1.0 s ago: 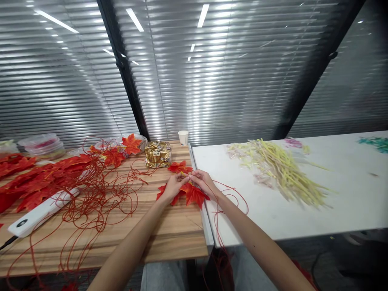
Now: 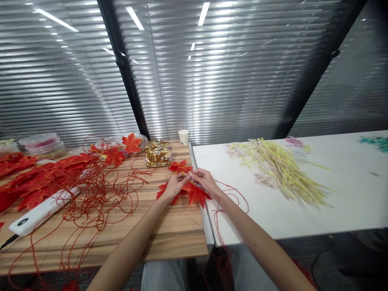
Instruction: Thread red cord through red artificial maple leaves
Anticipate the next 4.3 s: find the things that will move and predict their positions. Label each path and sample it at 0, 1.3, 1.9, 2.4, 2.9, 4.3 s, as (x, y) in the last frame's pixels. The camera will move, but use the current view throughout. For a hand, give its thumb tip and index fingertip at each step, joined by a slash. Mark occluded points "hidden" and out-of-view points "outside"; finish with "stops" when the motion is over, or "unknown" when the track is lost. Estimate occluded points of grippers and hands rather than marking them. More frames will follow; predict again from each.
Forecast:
left hand: (192, 177)/(192, 178) (192, 178)/(192, 179) (193, 178)/(192, 180) (193, 178)/(192, 179) (193, 179)/(193, 180) (190, 180)/(187, 185)

